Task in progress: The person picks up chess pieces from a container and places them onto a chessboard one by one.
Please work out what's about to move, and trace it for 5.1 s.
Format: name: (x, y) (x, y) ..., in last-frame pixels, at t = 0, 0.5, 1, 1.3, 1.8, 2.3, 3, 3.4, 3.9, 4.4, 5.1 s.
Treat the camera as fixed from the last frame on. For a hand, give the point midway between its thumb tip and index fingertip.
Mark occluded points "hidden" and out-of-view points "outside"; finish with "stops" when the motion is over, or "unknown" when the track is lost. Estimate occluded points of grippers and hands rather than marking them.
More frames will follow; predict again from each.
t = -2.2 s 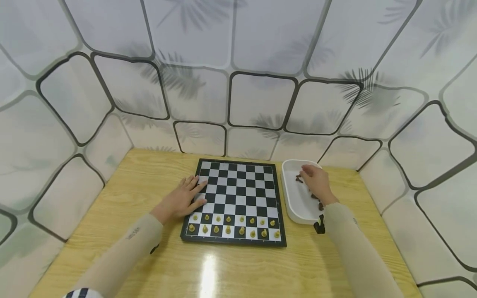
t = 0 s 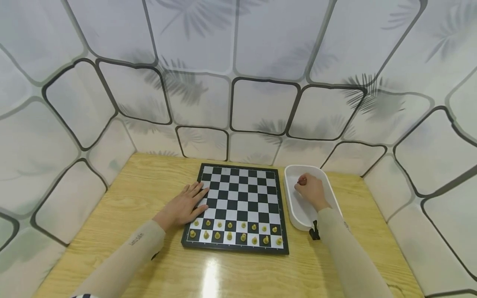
dark brown chess bishop: (302, 181) (300, 175) (287, 171) (277, 167) (260, 163) (246, 164) (234, 166) (230, 166) stops
right hand: (298, 183) (295, 176) (283, 171) (272, 168) (255, 165) (240, 165) (229, 166) (225, 167) stops

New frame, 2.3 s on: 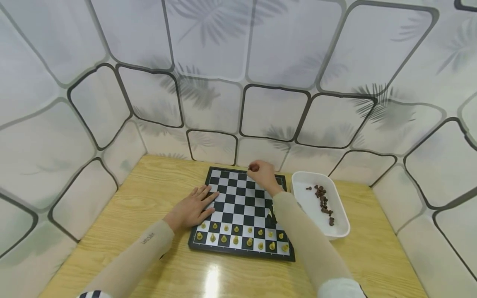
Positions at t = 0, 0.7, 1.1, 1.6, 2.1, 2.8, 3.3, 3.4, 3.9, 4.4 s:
dark brown chess bishop: (254, 168) (242, 170) (238, 170) (236, 172) stops
right hand: (248, 169) (237, 170) (233, 171) (232, 174) (232, 173) (232, 175) (233, 175) (233, 175) (243, 166) (281, 159)

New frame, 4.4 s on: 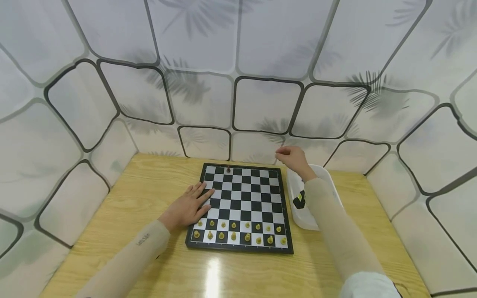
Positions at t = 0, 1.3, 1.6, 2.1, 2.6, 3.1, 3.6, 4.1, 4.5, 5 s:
dark brown chess pawn: (304, 181) (304, 181) (304, 180) (302, 179) (300, 178) (301, 176) (301, 177) (300, 173) (296, 167) (284, 161)
right hand: (275, 153) (305, 175) (305, 176) (303, 177) (301, 177) (299, 177) (301, 177) (297, 173) (292, 166) (280, 161)

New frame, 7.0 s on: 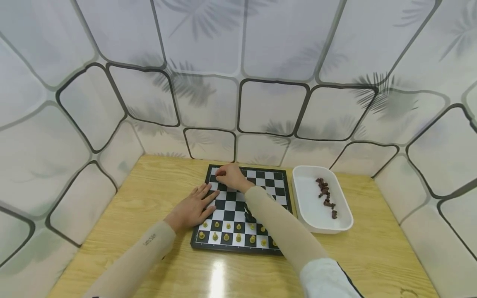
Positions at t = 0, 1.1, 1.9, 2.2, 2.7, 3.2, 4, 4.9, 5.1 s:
right hand: (216, 176) (214, 177) (219, 172) (234, 165) (280, 164) (311, 175) (321, 192) (316, 193) (317, 193)

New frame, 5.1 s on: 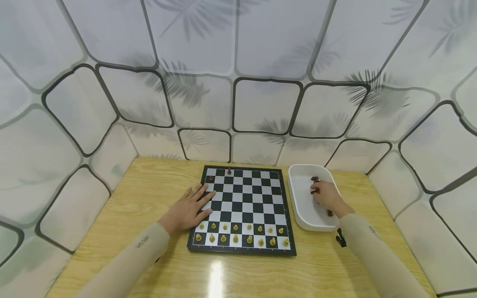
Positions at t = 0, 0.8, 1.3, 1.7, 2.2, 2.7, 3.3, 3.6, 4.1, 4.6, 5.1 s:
tall dark brown chess piece: (313, 191) (311, 188) (310, 184) (310, 182) (308, 184) (305, 185) (301, 182) (296, 172) (280, 168) (268, 166) (261, 167)
small dark brown chess pawn: hidden hidden (309, 193) (304, 191) (304, 192) (301, 193) (297, 195) stops
right hand: (313, 192) (308, 189) (307, 182) (306, 183) (305, 184) (300, 186) (296, 181) (290, 173) (274, 169) (262, 167) (256, 168)

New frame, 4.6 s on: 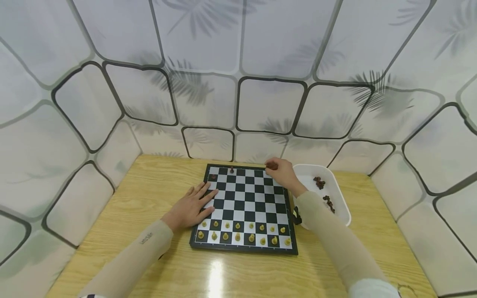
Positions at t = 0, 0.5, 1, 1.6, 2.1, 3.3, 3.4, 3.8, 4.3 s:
tall dark brown chess piece: (271, 166) (264, 166) (256, 167) (252, 169) stops
right hand: (265, 167) (259, 167) (252, 169) (249, 170) (249, 171) (257, 163) (262, 160) (288, 155) (308, 161)

